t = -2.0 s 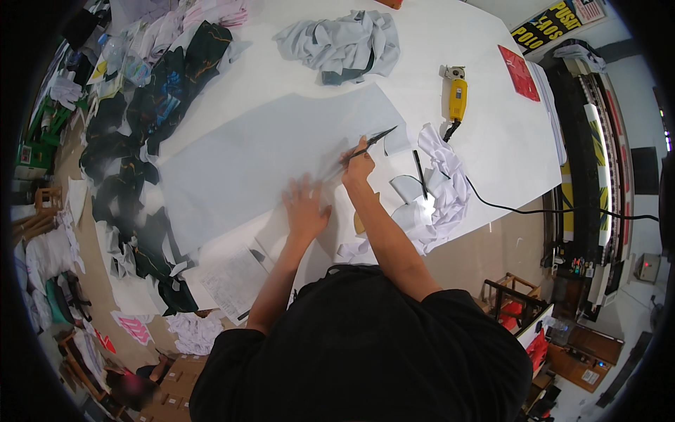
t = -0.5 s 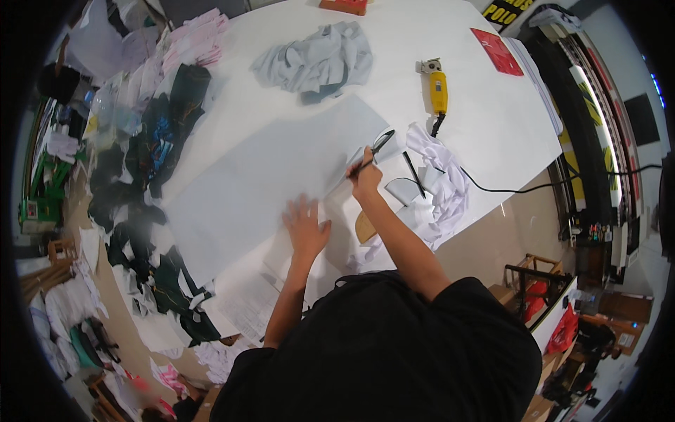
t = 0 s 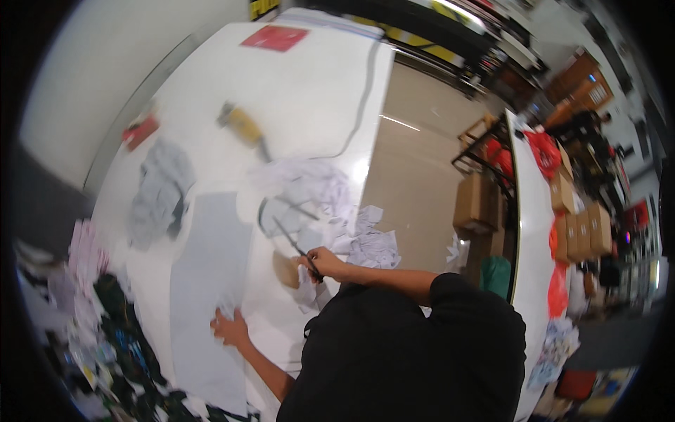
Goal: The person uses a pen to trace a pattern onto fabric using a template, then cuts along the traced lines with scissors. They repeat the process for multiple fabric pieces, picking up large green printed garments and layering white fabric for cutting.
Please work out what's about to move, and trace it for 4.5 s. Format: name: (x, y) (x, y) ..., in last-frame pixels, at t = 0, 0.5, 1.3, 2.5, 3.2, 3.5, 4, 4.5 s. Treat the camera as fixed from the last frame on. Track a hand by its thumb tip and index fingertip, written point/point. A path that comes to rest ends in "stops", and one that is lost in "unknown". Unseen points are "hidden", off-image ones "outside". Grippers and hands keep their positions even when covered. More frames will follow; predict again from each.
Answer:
black scissors: (297, 249) (315, 251) (290, 251) (236, 231) (236, 226) (235, 233) (235, 239) (235, 239)
green gold-veined fabric panel with pale back: (127, 338) (127, 338) (127, 338) (127, 338) (127, 338) (127, 338) (134, 329) (99, 331)
left hand: (237, 312)/(217, 312) (211, 324)/(199, 325) (160, 272)/(161, 273) (295, 386)/(291, 402) (251, 395)/(248, 401) (186, 380)/(182, 385) (156, 347)/(151, 350) (104, 352)/(99, 357)
right hand: (295, 258)/(307, 268) (304, 257)/(319, 266) (295, 248)/(309, 251) (260, 231)/(251, 211) (254, 224)/(250, 212) (263, 228)/(258, 220) (268, 264)/(266, 257) (234, 316)/(228, 310)

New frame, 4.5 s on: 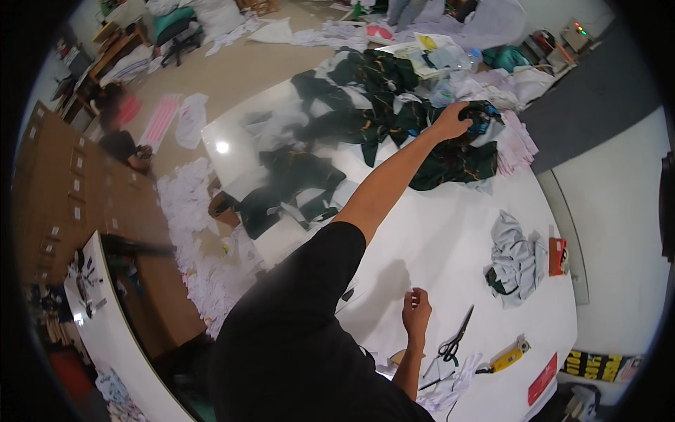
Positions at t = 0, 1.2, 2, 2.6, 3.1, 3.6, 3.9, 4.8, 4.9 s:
black scissors: (457, 339) (457, 339) (457, 339) (457, 339) (467, 343) (469, 360) stops
green gold-veined fabric panel with pale back: (472, 124) (433, 137) (479, 188) (397, 223) (409, 239) (413, 252) (405, 241) (407, 251) (410, 249)
left hand: (463, 119)/(460, 104) outside outside (346, 68)/(348, 73) (345, 215)/(345, 203) (305, 209)/(293, 198) (307, 206)/(300, 199) (327, 211)/(315, 211) (331, 209)/(322, 208)
right hand: (408, 296)/(413, 291) (520, 126)/(517, 106) (571, 297)/(566, 282) (497, 264)/(497, 261) (449, 338)/(457, 340) (434, 336)/(441, 338) (441, 332)/(442, 335) (459, 346)/(460, 341) (462, 344)/(463, 340)

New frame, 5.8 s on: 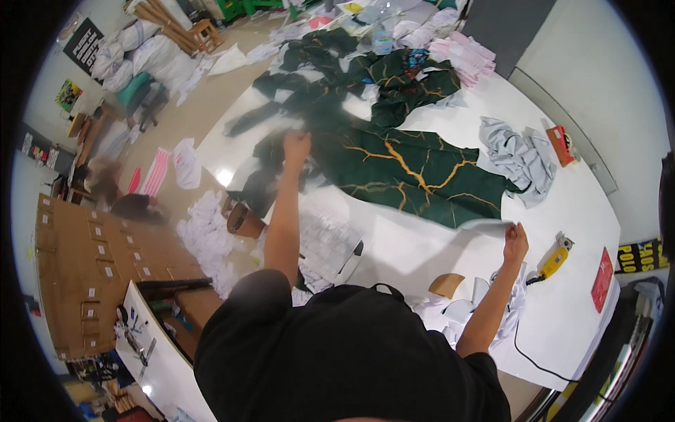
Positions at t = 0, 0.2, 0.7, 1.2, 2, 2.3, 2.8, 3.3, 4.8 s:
green gold-veined fabric panel with pale back: (406, 174) (431, 132) (425, 158) (417, 183) (408, 184) (411, 186) (420, 165) (423, 166) (430, 165)
left hand: (306, 131)/(303, 136) (311, 69)/(304, 76) (300, 125)/(293, 128) (316, 192)/(304, 185) (312, 185)/(305, 191) (310, 187)/(303, 191) (312, 141)/(315, 139) (337, 154)/(329, 146) (322, 150)/(320, 154)
right hand: (520, 226)/(519, 221) (563, 204)/(562, 197) (540, 259)/(542, 254) (500, 268)/(500, 265) (513, 267)/(512, 263) (515, 267)/(513, 264) (526, 240)/(521, 238) (511, 236)/(518, 234) (512, 243)/(514, 244)

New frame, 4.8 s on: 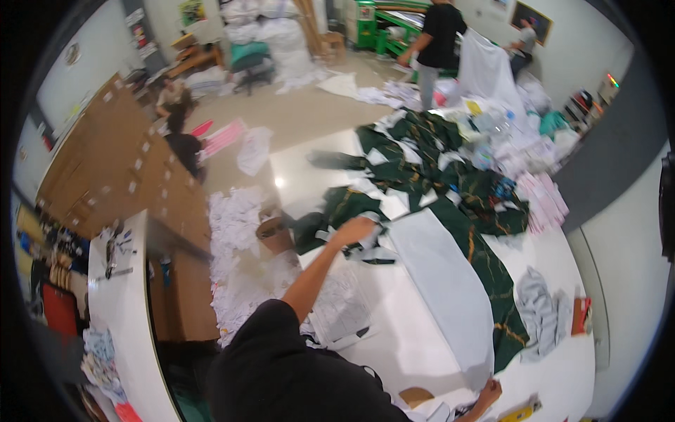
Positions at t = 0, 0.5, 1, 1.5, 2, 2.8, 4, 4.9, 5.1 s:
green gold-veined fabric panel with pale back: (459, 285) (454, 287) (456, 289) (456, 299) (454, 299) (429, 306) (446, 304) (449, 300) (447, 297)
left hand: (382, 225)/(378, 227) (412, 240)/(417, 232) (402, 233)/(404, 231) (416, 234)/(417, 226) (410, 234)/(410, 230) (344, 254)/(344, 249) (425, 194)/(422, 190) (382, 255)/(374, 254) (383, 256)/(371, 256)
right hand: (487, 384)/(489, 386) (485, 378)/(488, 382) (487, 389)/(490, 390) (471, 393)/(473, 396) (461, 405)/(463, 406) outside (505, 357)/(506, 358) (463, 396)/(463, 399) (465, 395)/(462, 402)

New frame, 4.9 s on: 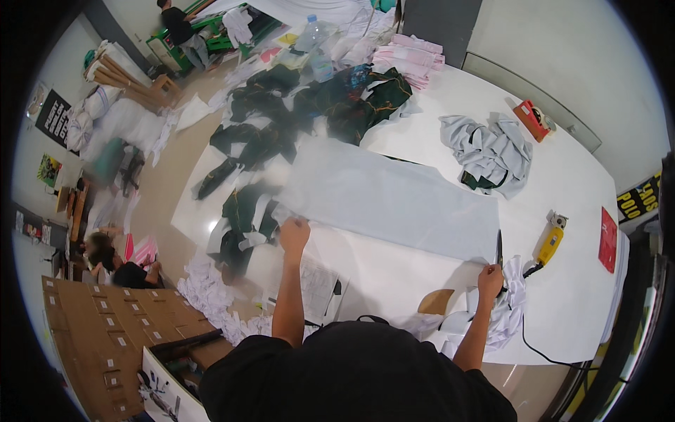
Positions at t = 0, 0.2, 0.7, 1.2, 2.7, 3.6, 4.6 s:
green gold-veined fabric panel with pale back: (390, 200) (388, 199) (398, 204) (394, 183) (380, 202) (383, 207) (387, 217)
left hand: (303, 217)/(298, 221) (305, 216)/(298, 224) (302, 208)/(301, 209) (278, 150)/(275, 150) (270, 211)/(271, 216) (265, 215)/(269, 216) (295, 160)/(286, 158)
right hand: (488, 263)/(490, 265) (489, 260)/(493, 267) (499, 256)/(498, 260) (516, 198)/(514, 197) (493, 255)/(492, 257) (490, 260)/(488, 266) (489, 276)/(490, 283)

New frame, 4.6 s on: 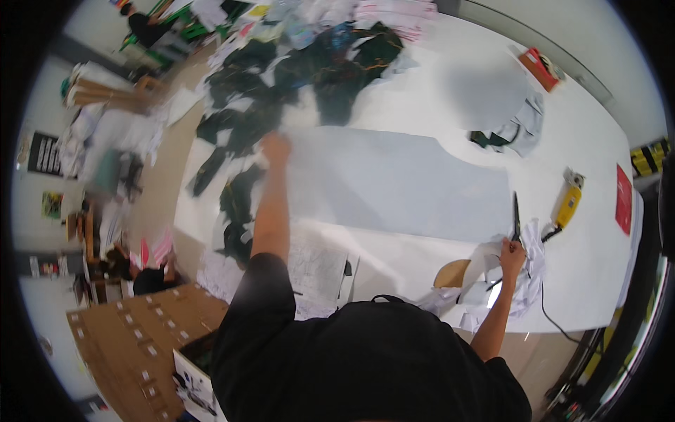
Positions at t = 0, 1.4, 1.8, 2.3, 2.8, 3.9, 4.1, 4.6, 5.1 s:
black scissors: (516, 219) (516, 219) (516, 219) (516, 219) (511, 216) (506, 208) (507, 205) (505, 200) (504, 195)
green gold-veined fabric panel with pale back: (390, 185) (426, 195) (402, 181) (399, 188) (386, 177) stops
left hand: (282, 136)/(273, 136) (288, 97)/(281, 97) (288, 139)/(285, 133) (295, 231)/(287, 222) (335, 261)/(324, 250) (441, 252)/(439, 231) (465, 248)/(467, 231) (485, 237)/(486, 232) (483, 238)/(489, 230)
right hand: (505, 238)/(506, 244) (484, 269)/(491, 266) (492, 279)/(495, 273) (498, 280)/(500, 277) (510, 235)/(515, 230) (502, 232)/(504, 224) (503, 227)/(506, 222) (502, 214)/(505, 213) (502, 209)/(507, 205)

